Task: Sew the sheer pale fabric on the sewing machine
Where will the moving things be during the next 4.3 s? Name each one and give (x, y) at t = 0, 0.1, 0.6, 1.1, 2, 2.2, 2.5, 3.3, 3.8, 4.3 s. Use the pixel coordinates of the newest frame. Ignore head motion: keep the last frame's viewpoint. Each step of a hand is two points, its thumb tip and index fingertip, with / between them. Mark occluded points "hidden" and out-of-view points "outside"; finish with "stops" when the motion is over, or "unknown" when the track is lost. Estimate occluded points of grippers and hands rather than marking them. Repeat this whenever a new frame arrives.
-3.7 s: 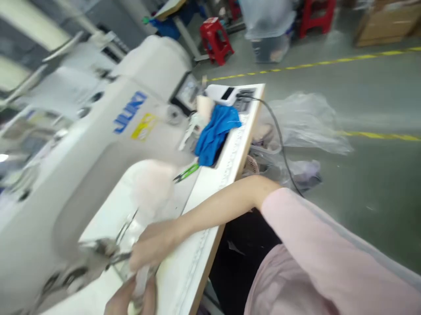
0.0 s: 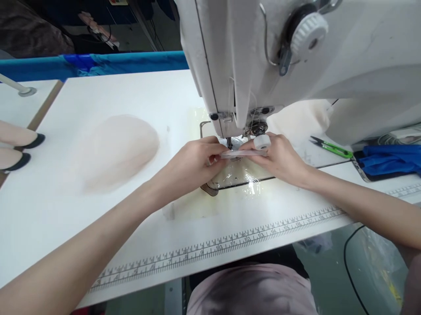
sheer pale fabric piece: (238, 156) (239, 155) (234, 167) (231, 161) (230, 155) (230, 155) (229, 153) (229, 151) (228, 152) (227, 163)
left hand: (229, 158)/(231, 162) (231, 153)/(229, 165) (224, 177)/(238, 170) (225, 174)/(237, 164) (222, 164)/(231, 158) (222, 162)/(232, 156) (221, 161)/(232, 154) (221, 160)/(231, 154) (225, 163)/(226, 144) (219, 165)/(225, 160)
right hand: (242, 149)/(241, 155) (241, 150)/(242, 156) (247, 167)/(240, 173) (245, 166)/(238, 171) (242, 161)/(236, 162) (242, 160)/(237, 161) (240, 160)/(235, 160) (240, 157)/(237, 158) (245, 157)/(236, 159) (239, 174)/(231, 176)

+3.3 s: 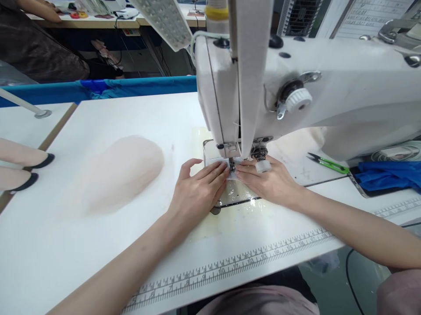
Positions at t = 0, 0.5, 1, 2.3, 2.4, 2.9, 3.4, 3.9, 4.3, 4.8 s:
sheer pale fabric piece: (232, 170) (231, 170) (231, 182) (236, 182) (236, 182) (235, 180) (233, 177) (234, 187) (235, 185) (235, 183)
left hand: (225, 178)/(234, 173) (228, 181)/(229, 163) (222, 184)/(228, 179) (235, 196)/(237, 177) (236, 196)/(236, 177) (237, 195)/(236, 177) (239, 208)/(239, 182) (233, 202)/(238, 189) (224, 196)/(237, 178) (230, 201)/(238, 185)
right hand: (242, 175)/(239, 176) (247, 175)/(238, 177) (242, 194)/(234, 195) (246, 177)/(245, 175) (246, 177)/(245, 179) (244, 176)/(241, 173) (248, 180)/(241, 179) (247, 187)/(241, 193) (246, 184)/(240, 191) (246, 190)/(242, 196)

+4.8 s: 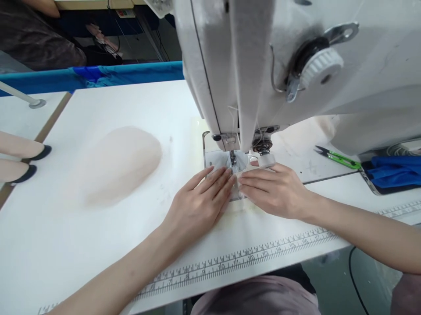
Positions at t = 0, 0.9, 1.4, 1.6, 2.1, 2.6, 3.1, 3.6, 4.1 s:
sheer pale fabric piece: (236, 178) (235, 173) (234, 171) (234, 172) (234, 170) (233, 167) (233, 164) (231, 163) (232, 183)
left hand: (230, 196)/(239, 180) (229, 189)/(238, 175) (228, 188)/(237, 174) (229, 194)/(237, 180) (230, 186)/(235, 168) (231, 190)/(234, 173) (232, 180)/(234, 162) (224, 177)/(222, 159) (223, 188)/(213, 182)
right hand: (248, 185)/(243, 191) (247, 179)/(240, 181) (247, 177)/(239, 176) (247, 183)/(239, 182) (247, 175)/(240, 173) (252, 173)/(238, 172) (251, 168)/(242, 169) (258, 166)/(245, 167) (266, 178)/(256, 196)

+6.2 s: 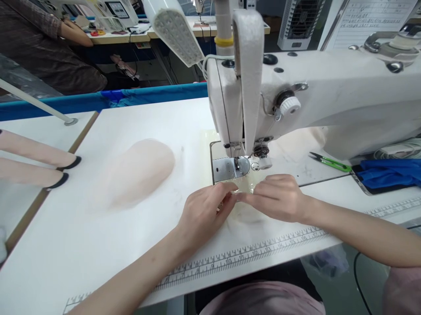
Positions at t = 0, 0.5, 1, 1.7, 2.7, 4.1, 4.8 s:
sheer pale fabric piece: (239, 199) (245, 211) (245, 192) (244, 185) (242, 179) (244, 180) (242, 177)
left hand: (234, 194)/(235, 191) (241, 205)/(243, 210) (238, 193)/(238, 184) (238, 194)/(248, 181) (239, 189)/(242, 177) (236, 192)/(247, 183) (235, 188)/(245, 179)
right hand: (246, 196)/(243, 198) (253, 210)/(255, 218) (247, 180)/(243, 182) (247, 177)/(245, 175) (248, 173)/(246, 172) (254, 181)/(252, 187) (252, 179)/(246, 183)

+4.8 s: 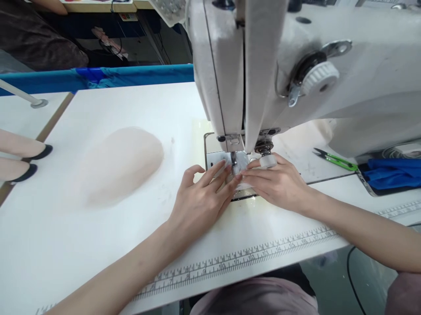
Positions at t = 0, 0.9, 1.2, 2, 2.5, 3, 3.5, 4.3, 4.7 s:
left hand: (231, 187)/(242, 177) (232, 187)/(240, 178) (233, 186)/(239, 176) (234, 181)/(238, 171) (213, 174)/(216, 158) (229, 186)/(235, 172) (239, 193)/(239, 172) (240, 191)/(238, 170) (234, 196)/(238, 181)
right hand: (251, 178)/(244, 181) (244, 185)/(240, 173) (244, 183)/(241, 172) (244, 178)/(242, 169) (257, 166)/(253, 167) (254, 181)/(242, 183) (258, 175)/(242, 172) (257, 175)/(241, 170) (255, 177)/(239, 177)

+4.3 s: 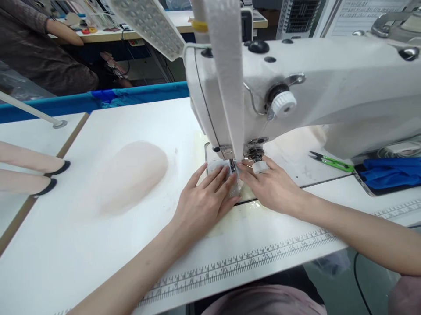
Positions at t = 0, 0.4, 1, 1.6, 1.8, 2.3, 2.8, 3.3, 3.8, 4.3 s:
sheer pale fabric piece: (232, 177) (231, 177) (232, 178) (231, 176) (230, 176) (230, 172) (231, 169) (228, 169) (167, 246) (150, 248)
left hand: (238, 196)/(237, 176) (234, 201)/(237, 186) (232, 201)/(235, 187) (235, 202)/(237, 185) (238, 206)/(237, 189) (233, 200)/(232, 183) (234, 193)/(231, 173) (218, 180)/(222, 169) (163, 198)/(171, 211) (151, 195)/(164, 200)
right hand: (255, 180)/(239, 176) (252, 182)/(238, 183) (252, 185)/(240, 186) (254, 180)/(240, 181) (255, 181)/(239, 183) (251, 177)/(239, 178) (253, 175)/(242, 176) (255, 175)/(240, 174) (192, 213)/(178, 223) (165, 237)/(168, 236)

